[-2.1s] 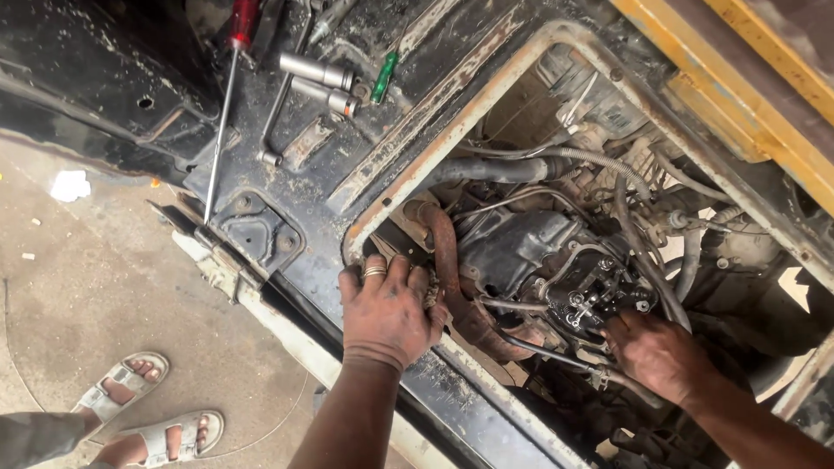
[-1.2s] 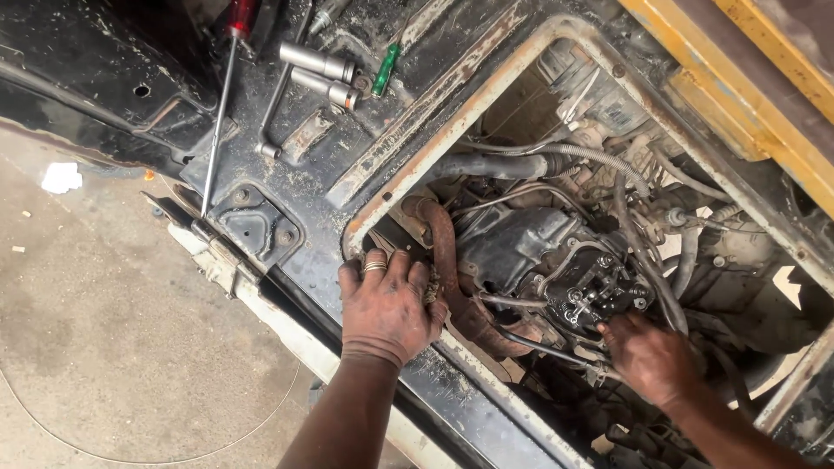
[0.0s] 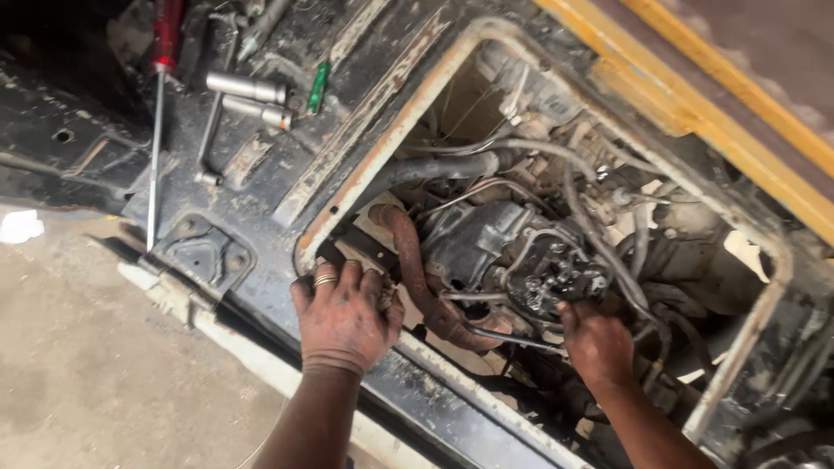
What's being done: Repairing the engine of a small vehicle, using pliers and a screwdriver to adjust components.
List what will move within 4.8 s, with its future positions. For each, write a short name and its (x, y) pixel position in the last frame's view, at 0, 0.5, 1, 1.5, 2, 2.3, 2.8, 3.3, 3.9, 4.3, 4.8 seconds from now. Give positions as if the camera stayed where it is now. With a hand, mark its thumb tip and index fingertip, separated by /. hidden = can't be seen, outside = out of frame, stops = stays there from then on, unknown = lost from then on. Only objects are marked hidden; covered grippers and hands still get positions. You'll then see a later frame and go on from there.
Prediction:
silver pliers: (801, 358) (801, 358) (801, 358) (811, 358) (820, 358) outside (643, 321) (603, 316) (602, 310) (598, 326) (585, 327)
left hand: (394, 307)/(373, 275) (395, 305)/(371, 269) (393, 299)/(370, 281) (388, 291)/(363, 274) (387, 288)/(365, 273) (387, 296)/(362, 278) (386, 300)/(363, 272) (389, 296)/(365, 272) (392, 295)/(368, 266) stops
right hand: (562, 307)/(573, 322) (586, 324)/(582, 303) (570, 312)/(574, 316) (780, 340)/(812, 356) (791, 363)/(796, 378) (832, 402)/(823, 378) (659, 385)/(649, 323) (661, 377)/(630, 318) (663, 362)/(651, 326) (639, 381)/(641, 356) (626, 413)/(630, 402)

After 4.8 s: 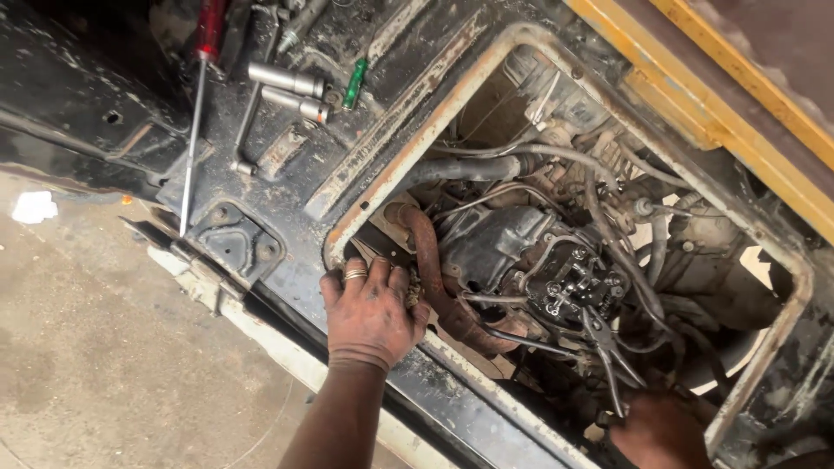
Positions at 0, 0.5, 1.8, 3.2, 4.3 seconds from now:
silver pliers: (603, 343) (632, 315) (630, 308) (628, 309) (614, 344)
right hand: (640, 432)/(645, 421) (703, 300)/(687, 299) (711, 332)/(680, 278) (706, 323)/(686, 293) (634, 410)/(636, 400)

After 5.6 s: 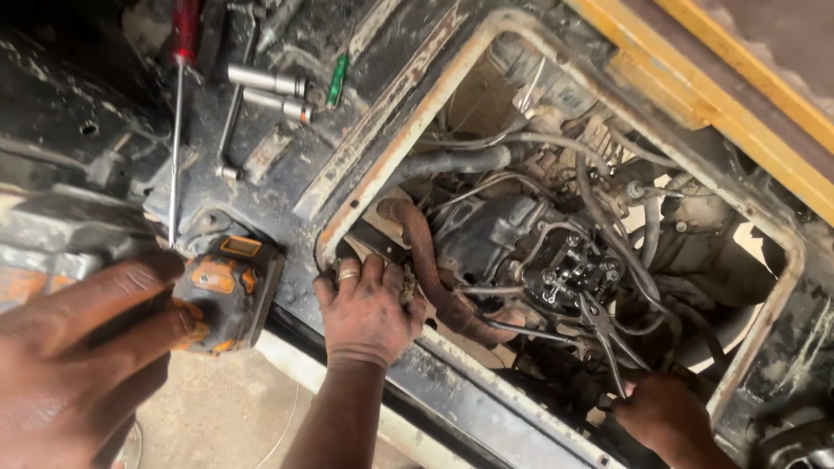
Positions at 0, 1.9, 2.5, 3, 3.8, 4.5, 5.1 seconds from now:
silver pliers: (605, 332) hidden (593, 305) (601, 289) (592, 316) (588, 312) (600, 305)
orange and grey cordless impact wrench: (143, 280) (174, 296) (201, 288) (190, 266) (212, 273) stops
small dirty rag: (409, 284) outside outside hidden hidden hidden hidden
left hand: (415, 297)/(390, 274) (125, 400)/(131, 323) (198, 333)/(102, 330) (173, 291)/(76, 319) (189, 246)/(77, 248) (200, 245)/(53, 214) (205, 247)/(53, 212)

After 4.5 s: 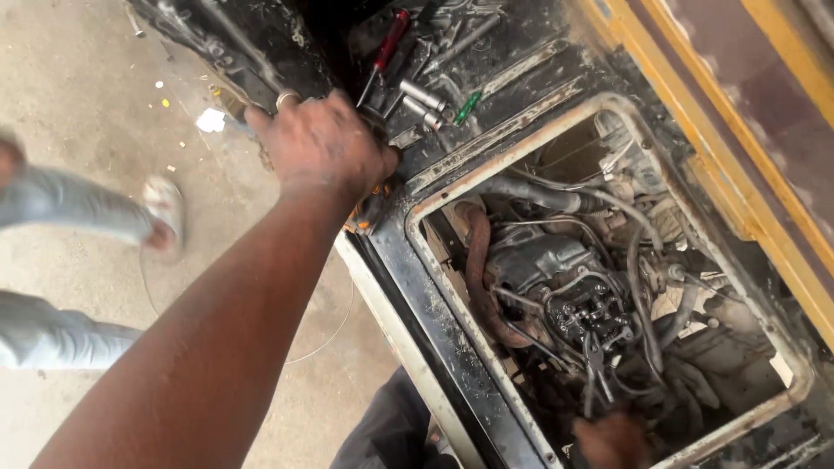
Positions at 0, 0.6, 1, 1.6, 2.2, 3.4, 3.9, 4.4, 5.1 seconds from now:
silver pliers: (596, 365) (608, 360) (610, 357) (603, 371) (588, 364) (616, 358) (612, 360) (588, 362) (576, 369)
left hand: (389, 155)/(330, 110) (393, 156)/(332, 109) (385, 159)/(331, 128) (383, 162)/(329, 127) (384, 163)/(329, 130) (383, 156)/(327, 118) (380, 152)/(323, 127) (385, 154)/(326, 112) (369, 162)/(315, 139)
right hand: (582, 420)/(609, 422) (616, 423)/(640, 407) (644, 419)/(661, 363) (609, 433)/(642, 396) (578, 430)/(592, 411) (637, 423)/(655, 395) (628, 419)/(657, 389) (569, 423)/(599, 414) (549, 424)/(564, 437)

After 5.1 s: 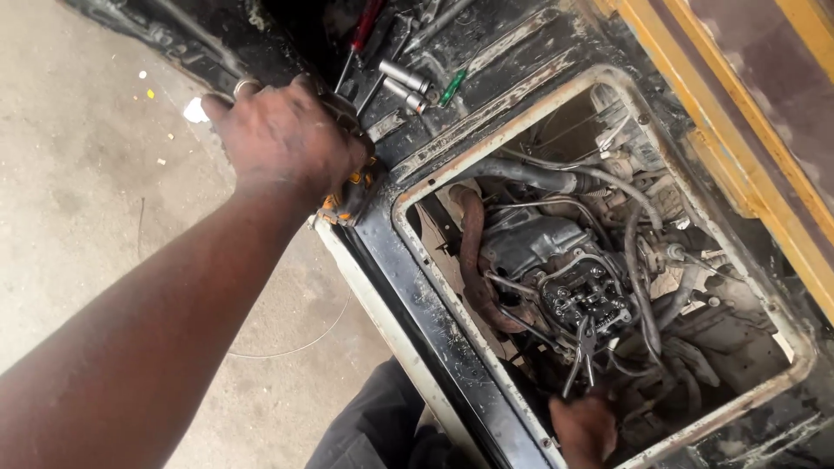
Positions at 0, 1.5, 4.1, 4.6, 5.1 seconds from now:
silver pliers: (584, 349) (589, 352) (737, 468) stops
right hand: (557, 404)/(572, 417) (569, 406)/(599, 403) outside outside outside

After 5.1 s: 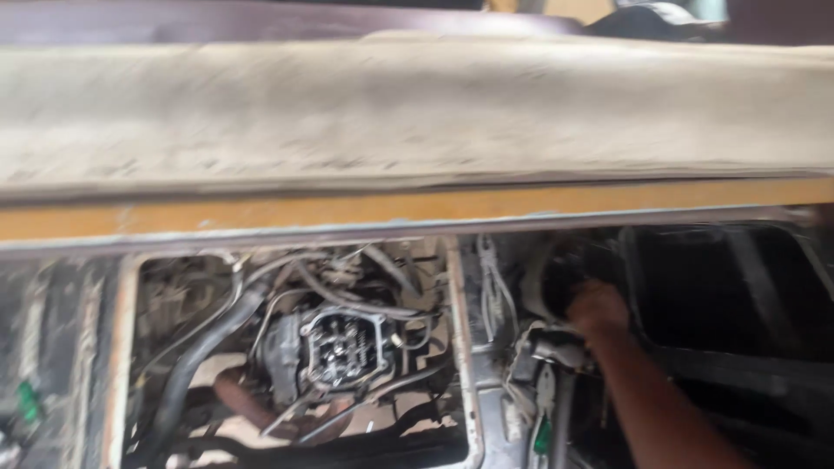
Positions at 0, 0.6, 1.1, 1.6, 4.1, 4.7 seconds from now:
right hand: (580, 305)/(578, 300) (454, 262)/(452, 258) (484, 268)/(477, 264) (450, 302)/(440, 300) unknown

